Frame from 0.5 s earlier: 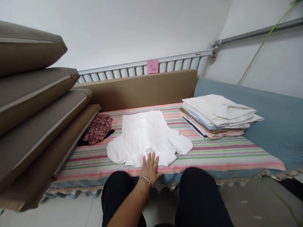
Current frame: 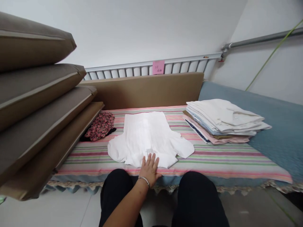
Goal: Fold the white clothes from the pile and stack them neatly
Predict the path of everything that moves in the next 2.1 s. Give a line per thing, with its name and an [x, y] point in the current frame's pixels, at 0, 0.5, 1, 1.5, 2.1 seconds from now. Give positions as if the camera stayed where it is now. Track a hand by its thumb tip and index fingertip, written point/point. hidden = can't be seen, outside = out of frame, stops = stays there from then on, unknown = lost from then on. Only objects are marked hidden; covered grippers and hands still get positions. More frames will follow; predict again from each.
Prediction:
left hand: [160, 174]/[158, 158] [161, 173]/[159, 158] [138, 149]/[136, 143] [144, 149]/[142, 141] [166, 158]/[166, 148]

